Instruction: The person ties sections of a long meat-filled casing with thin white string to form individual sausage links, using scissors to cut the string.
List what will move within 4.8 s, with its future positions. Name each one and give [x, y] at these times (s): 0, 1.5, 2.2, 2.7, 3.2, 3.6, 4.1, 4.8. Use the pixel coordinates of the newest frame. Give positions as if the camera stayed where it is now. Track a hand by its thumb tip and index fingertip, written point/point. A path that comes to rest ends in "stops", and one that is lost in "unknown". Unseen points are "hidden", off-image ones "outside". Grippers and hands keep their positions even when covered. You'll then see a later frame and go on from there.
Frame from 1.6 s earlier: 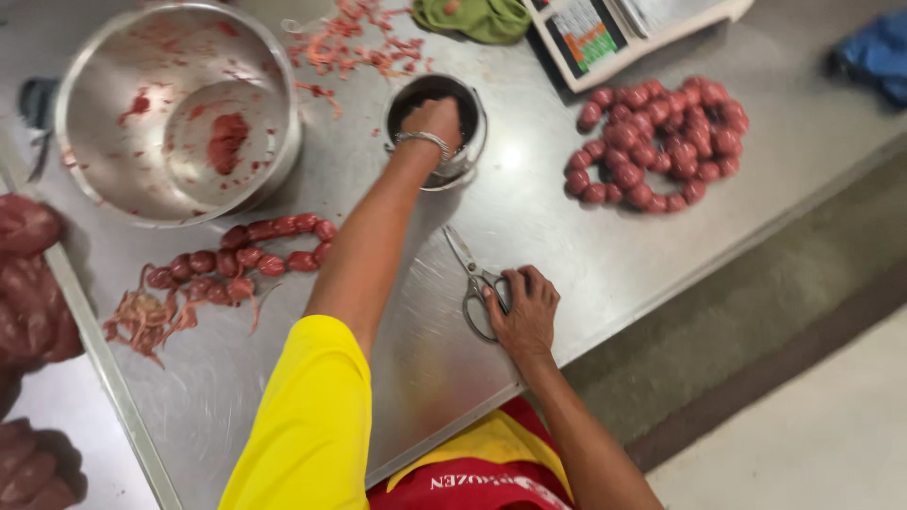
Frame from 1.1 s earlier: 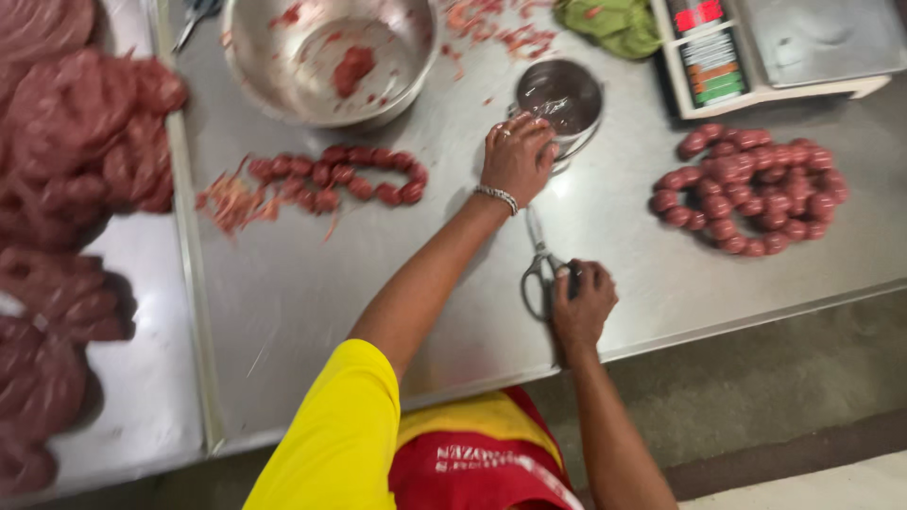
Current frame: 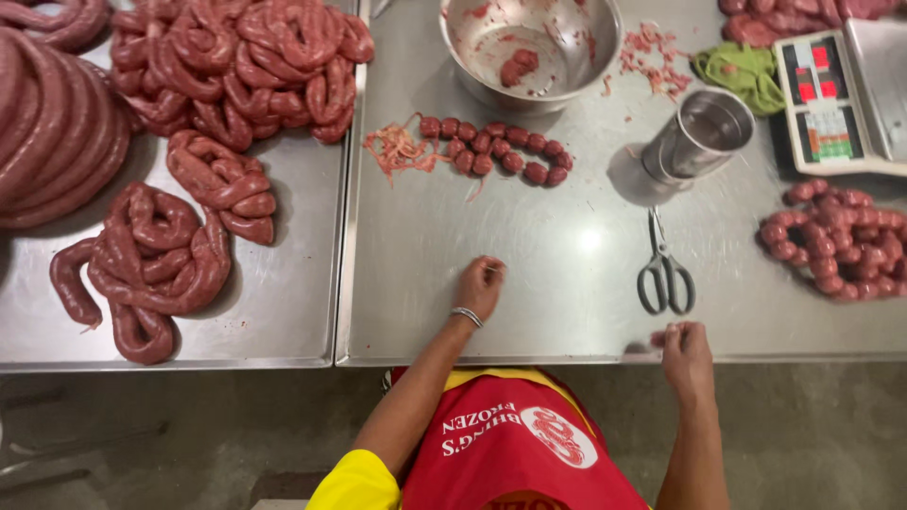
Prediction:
long meat-filled sausage casing: [149, 266] [149, 266] [149, 266] [149, 266] [149, 266] [247, 292] [249, 296] [235, 243]
thin white string: hidden [601, 301] [564, 312] [542, 296] [552, 356] hidden hidden hidden
left hand: [507, 270]/[504, 267] [595, 301]/[592, 303] [566, 308]/[572, 305] [532, 288]/[538, 291] [501, 294]/[504, 292] [233, 269]/[186, 264] [193, 252]/[181, 258] [435, 205]/[420, 194]
right hand: [669, 323]/[669, 326] [610, 305]/[602, 303] [579, 322]/[563, 300] [577, 286]/[571, 285] [606, 273]/[621, 254] [584, 322]/[624, 295] [582, 329]/[628, 306] [553, 332]/[593, 301]

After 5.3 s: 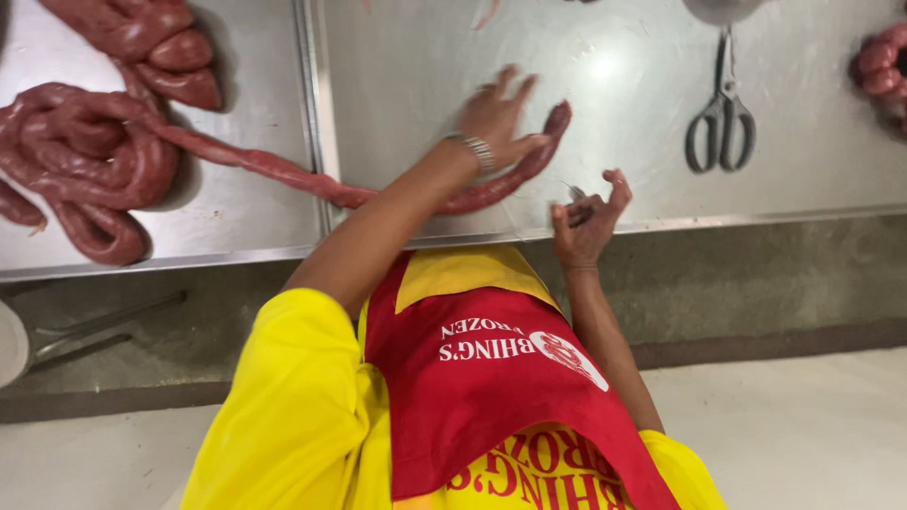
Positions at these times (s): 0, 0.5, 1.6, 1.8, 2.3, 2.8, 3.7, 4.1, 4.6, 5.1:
long meat-filled sausage casing: [142, 130] [172, 107] [124, 148] [146, 133] [145, 113] [161, 114] [138, 132] [147, 133] [153, 136] [177, 145]
thin white string: hidden [497, 213] [680, 291] [662, 298] hidden hidden hidden [540, 209] [545, 213] [568, 234]
left hand: [554, 147]/[539, 81] [472, 206]/[448, 187] [477, 83]/[474, 75] [464, 34]/[470, 34] [509, 217]/[490, 186] [476, 210]/[509, 189] [517, 214]/[527, 186] [529, 218]/[529, 206] [535, 213]/[538, 210] [541, 205]/[548, 214]
right hand: [553, 201]/[621, 170] [552, 194]/[619, 152] [784, 349]/[823, 367] [767, 347]/[798, 360] [640, 253]/[711, 235] [531, 224]/[527, 177] [550, 204]/[546, 197] [545, 216]/[549, 207] [551, 217]/[557, 213] [583, 234]/[587, 228]

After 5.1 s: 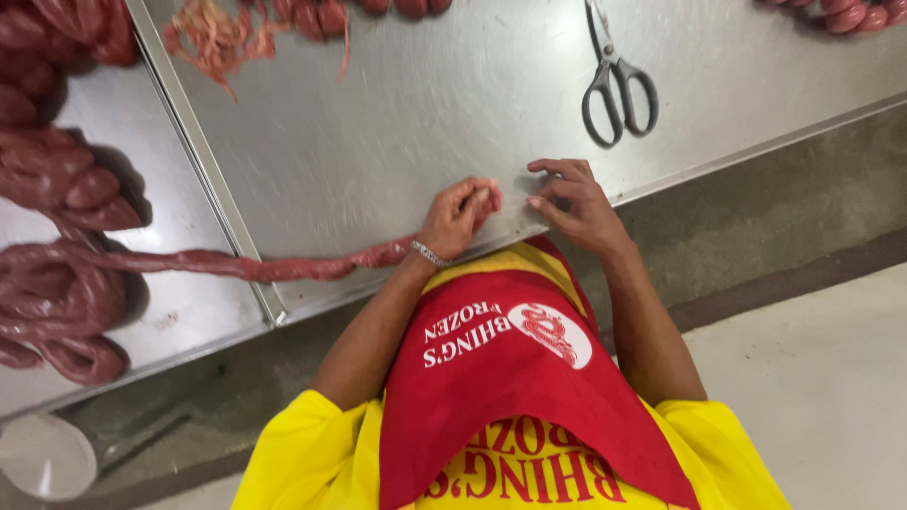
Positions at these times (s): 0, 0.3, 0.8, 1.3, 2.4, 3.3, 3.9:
long meat-filled sausage casing: [111, 264] [101, 265] [76, 304] [66, 280] [79, 315] [102, 296] [72, 294]
thin white string: [522, 213] [615, 214] [630, 250] [554, 238] [624, 251] [558, 213] [532, 216]
left hand: [487, 195]/[498, 199] [491, 207]/[501, 211] [511, 222]/[522, 227] [505, 230]/[512, 241] [502, 218]/[509, 226] [552, 220]/[540, 204] [510, 220]/[520, 205]
right hand: [533, 208]/[536, 201] [685, 207]/[668, 223] [728, 234]/[734, 244] [594, 238]/[585, 243] [753, 231]/[733, 238] [562, 219]/[557, 217] [531, 208]/[533, 218]

